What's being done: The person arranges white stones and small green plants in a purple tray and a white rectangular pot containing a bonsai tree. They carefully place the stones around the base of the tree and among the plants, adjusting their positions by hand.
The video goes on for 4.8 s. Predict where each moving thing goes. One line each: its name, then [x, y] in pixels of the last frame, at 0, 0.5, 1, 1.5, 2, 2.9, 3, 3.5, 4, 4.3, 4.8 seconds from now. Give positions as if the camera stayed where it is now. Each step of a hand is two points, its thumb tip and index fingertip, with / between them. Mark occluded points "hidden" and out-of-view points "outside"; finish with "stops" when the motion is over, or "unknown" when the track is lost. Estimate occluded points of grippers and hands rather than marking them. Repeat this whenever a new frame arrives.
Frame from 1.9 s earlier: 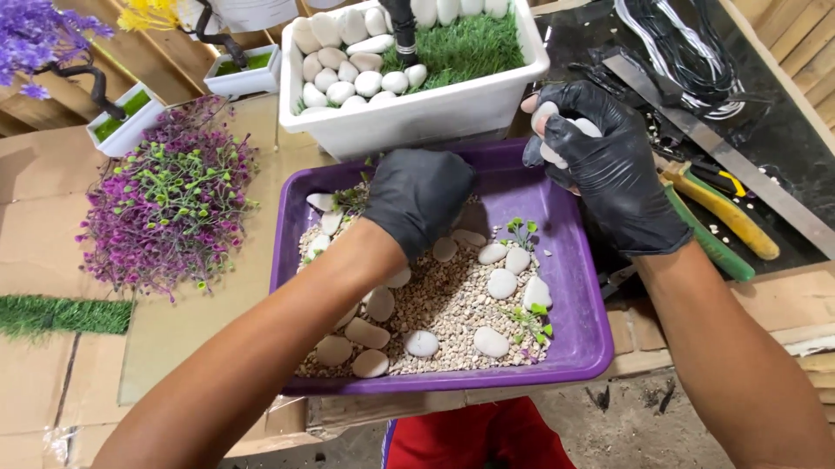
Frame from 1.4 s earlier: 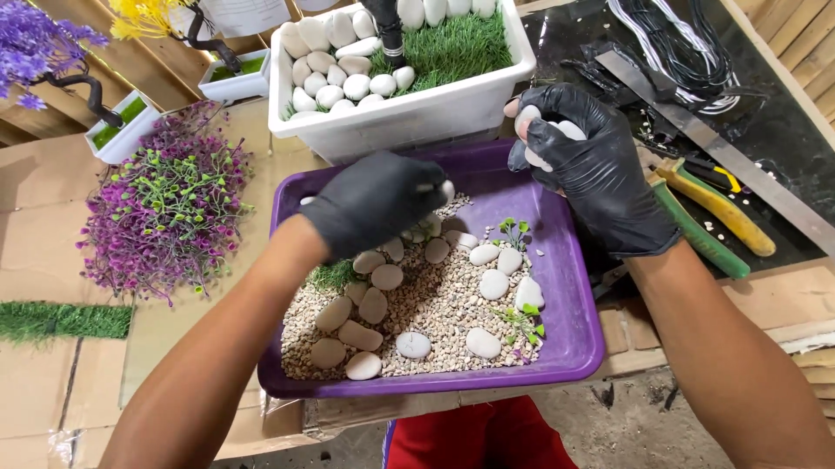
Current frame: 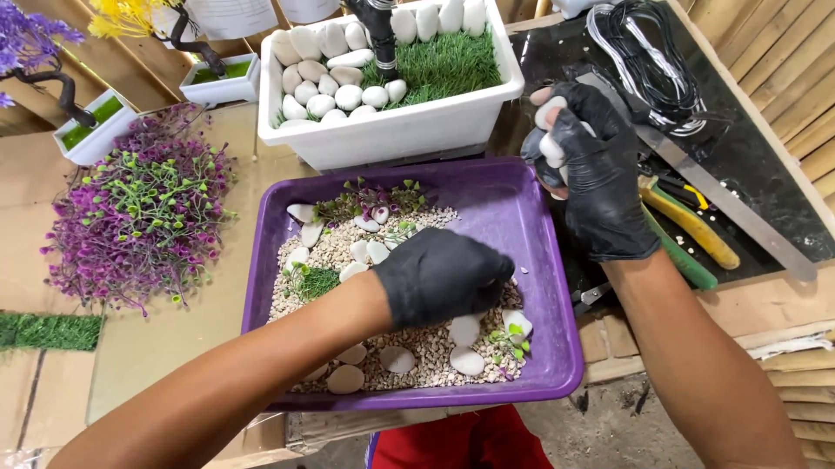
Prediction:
handful of white stones: [555, 134] [519, 157] [537, 151] [514, 171] [505, 226] stops
smooth white stone: hidden hidden hidden hidden [491, 161] [467, 84] [436, 60] [404, 34] hidden hidden hidden
smooth white stone: [457, 308] [432, 324] [519, 211] hidden hidden hidden hidden hidden hidden hidden hidden
smooth white stone: [499, 245] [501, 220] [503, 194] hidden hidden hidden hidden hidden hidden hidden hidden
left hand: [488, 301]/[488, 300] [436, 339]/[431, 331] [512, 185]/[514, 178] [499, 266]/[494, 196] [491, 265]/[478, 202] [365, 122]/[360, 71] [363, 108]/[357, 62] [374, 96]/[337, 58] [375, 105]/[336, 43] [376, 103]/[333, 49] [371, 99]/[332, 51]
right hand: [550, 111]/[539, 105] [483, 142]/[480, 130] [515, 119]/[504, 110] [477, 160]/[476, 148] [480, 149]/[478, 146] [470, 91]/[481, 59] [429, 64]/[449, 45] [403, 31]/[402, 13] [396, 43]/[404, 20] [402, 60]/[400, 32] [392, 49]/[393, 27]

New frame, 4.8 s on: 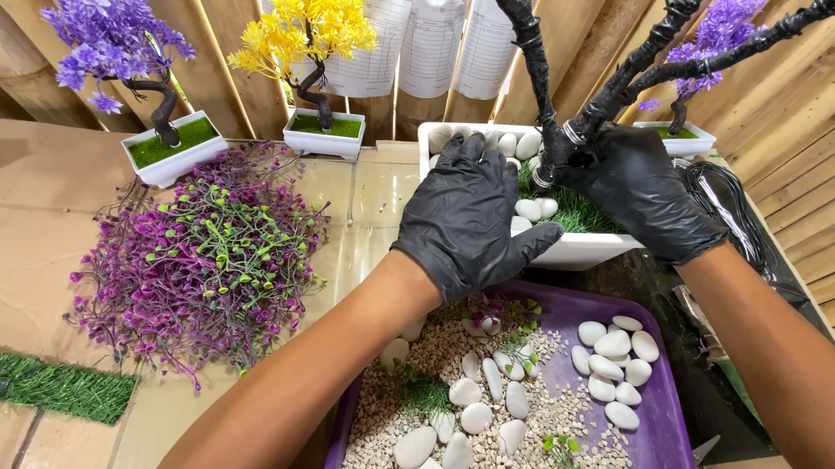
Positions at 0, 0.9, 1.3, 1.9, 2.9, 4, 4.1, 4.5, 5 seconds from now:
left hand: [560, 229]/[509, 166] [559, 232]/[534, 169] [556, 233]/[530, 174] [499, 189]/[511, 169] [518, 172]/[516, 158] [511, 179]/[513, 171] [510, 179]/[514, 172] [512, 179]/[519, 171] [521, 170]/[520, 189]
right hand: [549, 172]/[556, 154] [551, 175]/[551, 152] [551, 172]/[554, 156] [552, 160]/[556, 163] [562, 161]/[563, 170] [548, 161]/[557, 153] [549, 163]/[559, 154] [688, 201]/[685, 210] [686, 311]/[684, 359]

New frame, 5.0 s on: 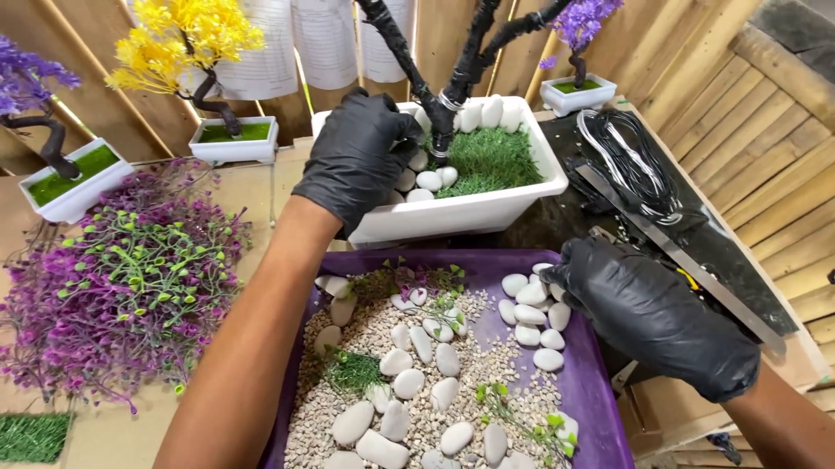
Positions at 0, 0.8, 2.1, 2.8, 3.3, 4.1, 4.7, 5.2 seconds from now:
left hand: [410, 141]/[414, 160] [388, 155]/[395, 164] [415, 142]/[404, 138] [405, 148]/[404, 134] [406, 139]/[401, 126] [411, 155]/[409, 135] [405, 142]/[401, 124] [407, 145]/[403, 128]
right hand: [574, 246]/[581, 289] [585, 295]/[555, 255] [439, 145]/[460, 129] [441, 153]/[455, 134] [439, 131]/[448, 123] [448, 137]/[461, 120] [451, 124]/[458, 108] [438, 130]/[441, 115]

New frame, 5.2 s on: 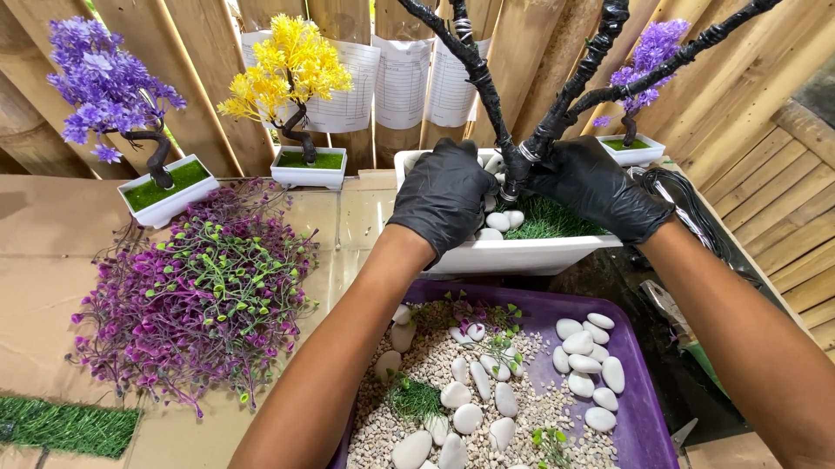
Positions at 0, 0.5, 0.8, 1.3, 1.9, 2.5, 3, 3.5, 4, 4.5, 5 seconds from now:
smooth white stone: hidden hidden hidden hidden [572, 327] [579, 325] [582, 328] [538, 183] [538, 189] [536, 194] [524, 196]
left hand: [486, 190]/[481, 174] [484, 187]/[482, 175] [487, 186]/[481, 176] [490, 192]/[494, 183] [491, 201]/[497, 195] [477, 205]/[489, 199] [481, 190]/[497, 199] [467, 191]/[486, 184] [467, 191]/[494, 202] [477, 190]/[505, 196] [510, 194]/[505, 204]
right hand: [515, 178]/[518, 165] [517, 176]/[515, 165] [511, 178]/[507, 167] [514, 179]/[505, 167] [520, 180]/[506, 169] [594, 325]/[579, 317] [594, 340]/[575, 321] [544, 184]/[546, 173] [565, 182]/[550, 158] [565, 164]/[556, 198] [556, 171]/[537, 180]

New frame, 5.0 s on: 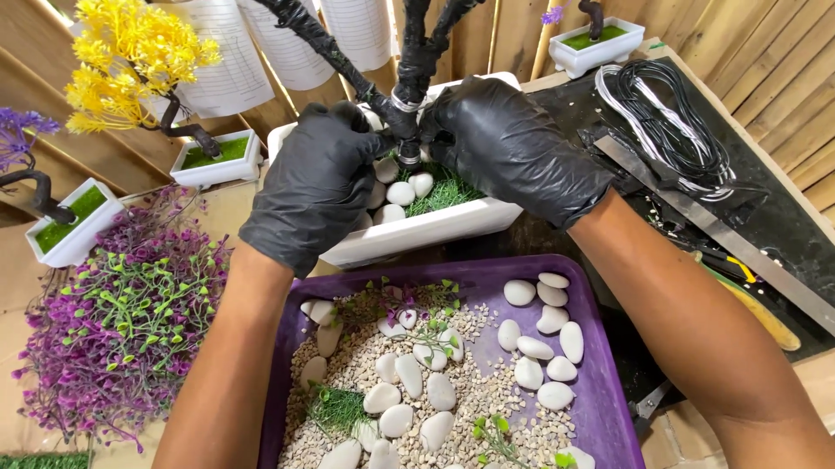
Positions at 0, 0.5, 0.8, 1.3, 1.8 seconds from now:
left hand: [392, 159]/[384, 174] [358, 156]/[379, 137] [368, 159]/[389, 139] [366, 160]/[374, 148] [370, 156]/[370, 145]
right hand: [459, 110]/[445, 125] [487, 119]/[439, 105] [452, 133]/[432, 121] [507, 264]/[516, 309] [524, 285]/[521, 284]

